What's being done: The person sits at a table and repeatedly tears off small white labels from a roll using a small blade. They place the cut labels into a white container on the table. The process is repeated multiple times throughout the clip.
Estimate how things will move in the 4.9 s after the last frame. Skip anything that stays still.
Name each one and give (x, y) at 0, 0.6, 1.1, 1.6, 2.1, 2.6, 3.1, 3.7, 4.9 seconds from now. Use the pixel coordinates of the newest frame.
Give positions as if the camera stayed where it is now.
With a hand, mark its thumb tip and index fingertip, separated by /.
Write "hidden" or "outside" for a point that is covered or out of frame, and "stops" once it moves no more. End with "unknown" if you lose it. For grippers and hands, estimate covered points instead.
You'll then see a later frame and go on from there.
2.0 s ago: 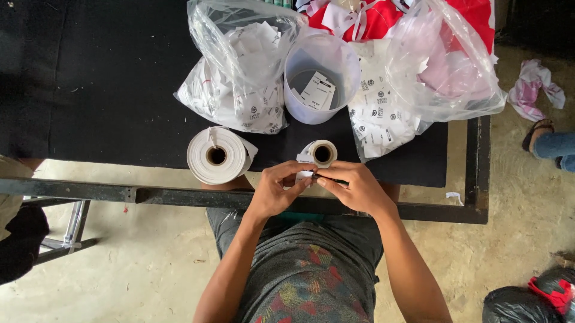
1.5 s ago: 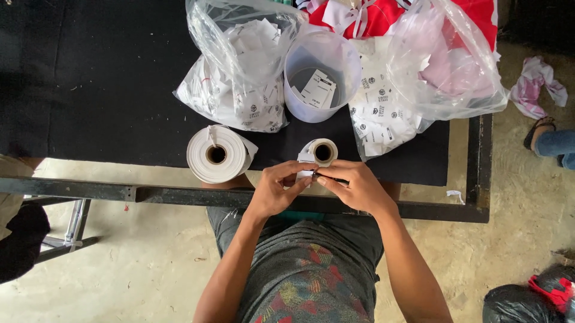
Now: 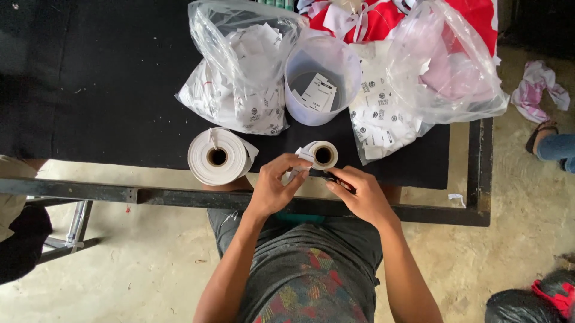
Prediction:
left hand: (307, 172)/(314, 165) (311, 176)/(315, 164) (313, 179)/(319, 169) (314, 181)/(318, 167) stops
right hand: (328, 184)/(326, 170) (329, 180)/(326, 168) (335, 181)/(326, 173) (333, 180)/(324, 172) (327, 182)/(318, 176) (324, 182)/(314, 177) (325, 182)/(314, 175) stops

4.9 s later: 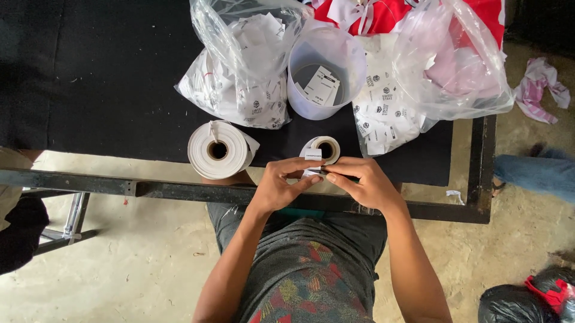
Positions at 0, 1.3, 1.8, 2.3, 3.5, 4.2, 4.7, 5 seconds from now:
black and red thread snips: (332, 173) (336, 176) (334, 174) (332, 173) (333, 175) (332, 175) (334, 176) (344, 176)
left hand: (320, 177)/(325, 161) (319, 179)/(325, 156) (320, 180)/(327, 157) (319, 180)/(326, 157) (318, 183)/(325, 158) (319, 183)/(325, 159) (318, 184)/(324, 157) (308, 165)/(314, 154)
right hand: (329, 173)/(316, 166) (332, 179)/(324, 174) (331, 174)/(319, 169) (328, 174)/(317, 167) (330, 177)/(320, 170) (329, 176)/(319, 170) (328, 178)/(320, 170) (338, 177)/(335, 170)

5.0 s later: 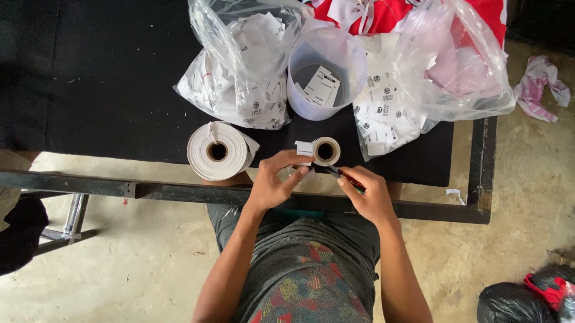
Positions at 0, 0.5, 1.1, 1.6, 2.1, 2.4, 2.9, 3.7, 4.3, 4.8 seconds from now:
black and red thread snips: (344, 178) (346, 175) (349, 173) (349, 175) (351, 175) (352, 174) (356, 178) (345, 173) (348, 184) (339, 182)
stack of cut white labels: (305, 150) (317, 116) hidden hidden hidden (318, 85) stops
left hand: (308, 168)/(314, 156) (318, 119)/(331, 105) (327, 82)/(340, 67) (321, 92)/(324, 86) (333, 80)/(337, 75) (293, 142)/(293, 147) (308, 169)/(302, 170) (302, 181)/(314, 181) (308, 180)/(309, 176) (309, 179)/(306, 184)
right hand: (338, 178)/(335, 171) (340, 176)/(341, 167) (341, 175)/(341, 165) (342, 175)/(342, 166) (344, 174)/(345, 164) (345, 174)/(346, 166) (339, 177)/(348, 164) (338, 169)/(328, 148) (340, 173)/(329, 160) (323, 180)/(321, 179)

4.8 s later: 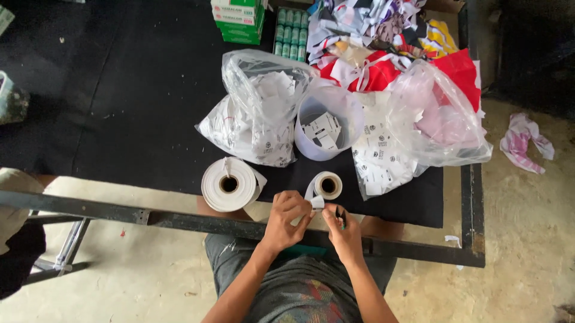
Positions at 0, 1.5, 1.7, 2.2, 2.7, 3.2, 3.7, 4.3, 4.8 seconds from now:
black and red thread snips: (341, 215) (326, 212) (339, 206) (334, 202) (346, 218) (344, 220) (334, 230) (338, 221) (327, 226)
left hand: (313, 210)/(311, 214) (295, 197)/(297, 201) (288, 198)/(292, 201) (296, 210)/(297, 218) (318, 216)/(315, 220) (321, 214)/(323, 218) (309, 187)/(313, 206) (307, 201)/(294, 169) (309, 203)/(305, 188)
right hand: (326, 213)/(324, 213) (325, 208)/(322, 191) (342, 208)/(331, 188) (332, 202)/(328, 182) (327, 212)/(323, 201) (326, 214)/(321, 216) (316, 225)/(312, 228) (319, 215)/(320, 206) (312, 220)/(316, 217)

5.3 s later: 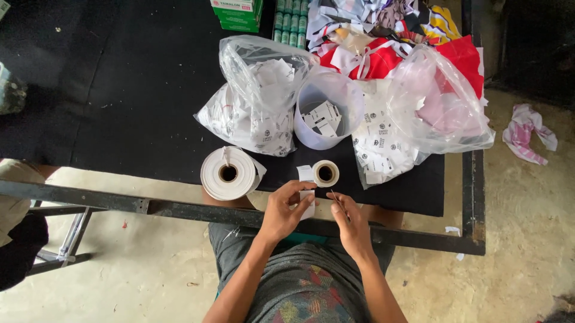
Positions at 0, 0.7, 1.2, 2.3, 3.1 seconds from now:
black and red thread snips: (341, 206) (335, 204) (336, 206) (341, 208) (350, 178)
left hand: (315, 197)/(317, 185) (319, 202)/(323, 188) (321, 204)/(327, 193) (327, 208)/(334, 197) (312, 195)/(318, 185)
right hand: (334, 202)/(328, 194) (326, 208)/(321, 197) (329, 206)/(322, 202) (332, 205)/(324, 206) (352, 190)/(352, 171)

